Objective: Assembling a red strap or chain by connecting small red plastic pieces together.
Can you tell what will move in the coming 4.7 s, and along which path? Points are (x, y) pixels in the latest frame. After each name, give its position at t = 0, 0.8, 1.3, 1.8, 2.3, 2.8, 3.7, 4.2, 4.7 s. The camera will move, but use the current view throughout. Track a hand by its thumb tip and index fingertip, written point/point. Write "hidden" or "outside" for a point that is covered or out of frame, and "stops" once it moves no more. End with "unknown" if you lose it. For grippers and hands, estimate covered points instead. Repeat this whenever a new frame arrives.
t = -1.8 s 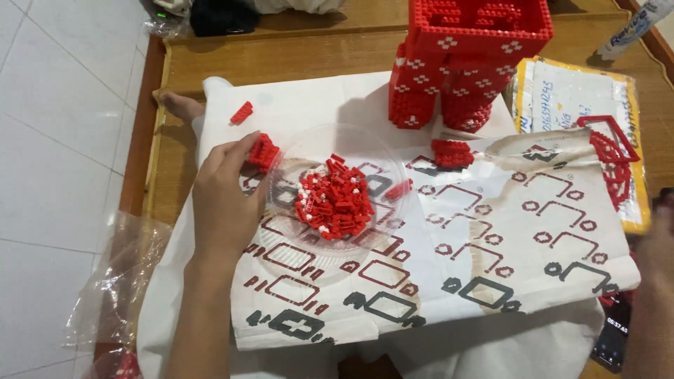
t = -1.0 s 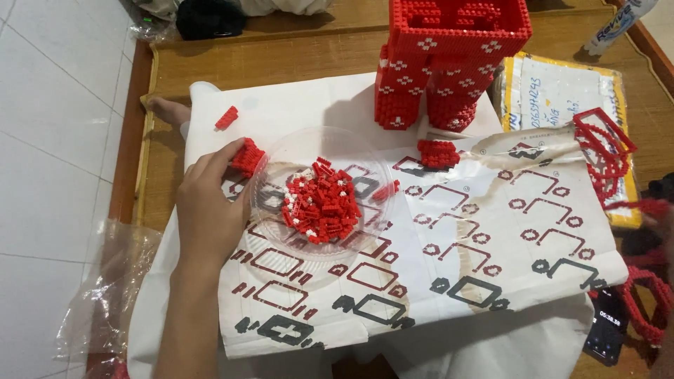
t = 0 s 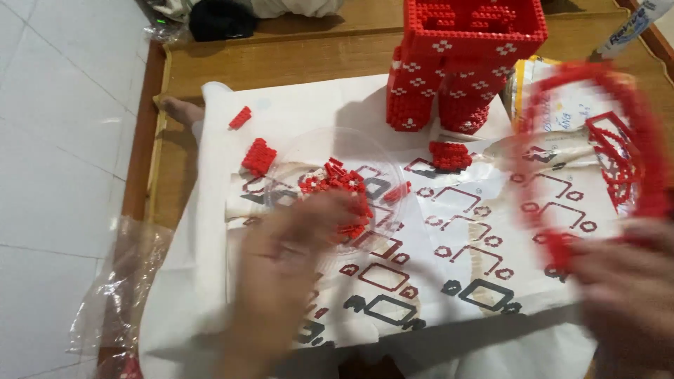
red brick ring: hidden (351, 204) (333, 164) (320, 186) (336, 220) (338, 220) (350, 234) (339, 232) (342, 236)
red brick ring: hidden (368, 199) (575, 87) (460, 242) stops
left hand: (321, 223)/(335, 202) (381, 252)/(373, 216) (301, 228)/(297, 176) (269, 202)/(285, 174) (296, 199)/(314, 193) (295, 209)/(299, 194) (324, 217)/(332, 214) (331, 208)/(337, 198) (339, 210)/(342, 209)

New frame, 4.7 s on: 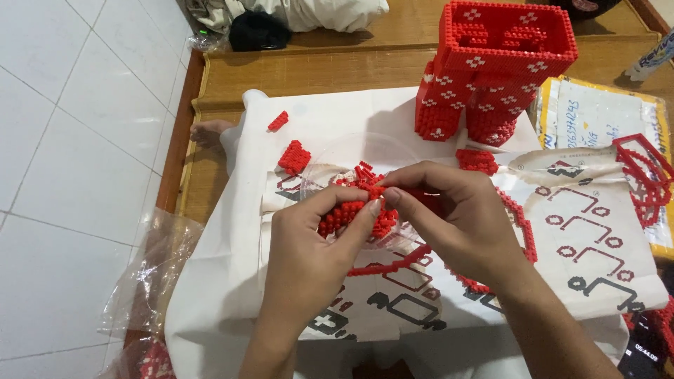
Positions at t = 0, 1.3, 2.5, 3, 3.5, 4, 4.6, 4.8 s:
red brick ring: (377, 230) (374, 241) (384, 229) (342, 184) (399, 266) (379, 250) (376, 263) (377, 255)
left hand: (377, 204)/(378, 205) (374, 220)/(376, 216) (374, 217)/(369, 196) (355, 222)/(374, 199) (365, 211)/(379, 207) (374, 213)/(375, 214) (364, 207)/(367, 215) (358, 196)/(355, 212)
right hand: (387, 197)/(378, 187) (381, 216)/(371, 207) (404, 219)/(399, 199) (362, 254)/(370, 232) (405, 219)/(398, 186) (384, 215)/(373, 212) (376, 185)/(367, 172) (372, 209)/(355, 203)

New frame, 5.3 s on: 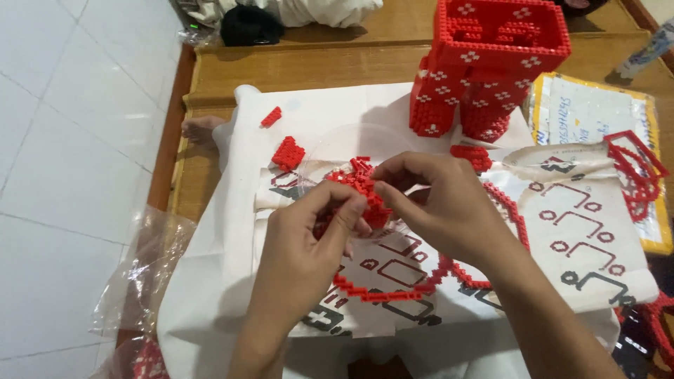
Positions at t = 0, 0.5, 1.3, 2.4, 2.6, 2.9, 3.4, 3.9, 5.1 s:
red brick ring: (384, 247) (370, 236) (353, 236) (381, 242) (379, 241) (375, 243) (373, 253) (388, 244) (371, 232)
left hand: (363, 201)/(371, 216) (352, 195)/(361, 217) (334, 204)/(341, 217) (358, 207)/(366, 231) (352, 199)/(360, 227) (355, 201)/(360, 230) (364, 213)/(366, 238) (353, 197)/(365, 212) (348, 205)/(360, 212)
right hand: (374, 187)/(368, 181) (367, 199)/(354, 199) (352, 205)/(341, 204) (367, 193)/(359, 187) (367, 186)/(353, 167) (363, 197)/(354, 201) (374, 217)/(363, 215) (370, 185)/(360, 177) (366, 200)/(355, 201)

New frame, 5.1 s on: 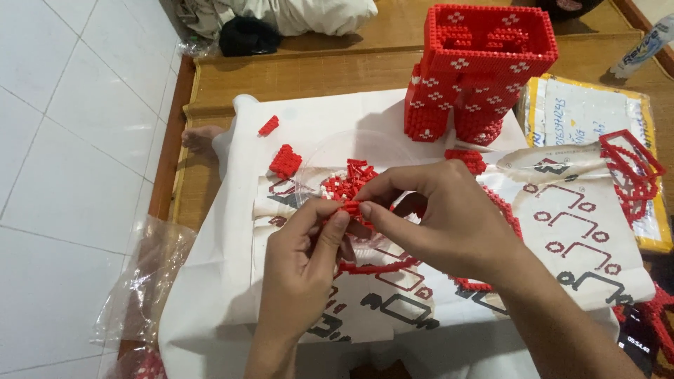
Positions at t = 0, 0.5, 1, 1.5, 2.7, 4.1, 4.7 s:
red brick ring: (366, 238) (359, 240) (371, 232) (378, 246) (375, 239) (367, 264) (353, 268)
left hand: (343, 212)/(356, 219) (347, 223)/(362, 228) (344, 210)/(362, 208) (367, 228)/(378, 234) (347, 207)/(364, 216) (353, 221)/(360, 231) (354, 226)/(355, 244)
right hand: (362, 207)/(351, 208) (362, 204)/(355, 206) (365, 188)/(350, 180) (366, 196)/(358, 185) (370, 192)/(358, 173) (364, 223)/(348, 218) (361, 231)/(349, 228)

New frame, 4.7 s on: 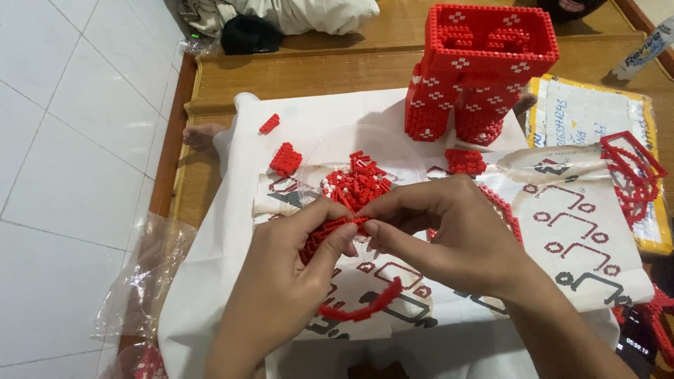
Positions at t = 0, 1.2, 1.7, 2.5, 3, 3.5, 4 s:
red brick ring: (353, 267) (373, 247) (381, 243) (366, 251) (365, 251) (365, 287) (358, 239)
left hand: (354, 225)/(354, 244) (337, 200)/(350, 209) (353, 211)/(361, 215) (345, 205)/(352, 229) (343, 208)/(353, 222) (365, 224)/(377, 240) (345, 205)/(348, 209)
right hand: (361, 231)/(349, 227) (378, 193)/(361, 175) (366, 201)/(358, 205) (363, 212)/(361, 205) (364, 198)/(350, 187) (365, 199)/(359, 197) (361, 202)/(352, 196)

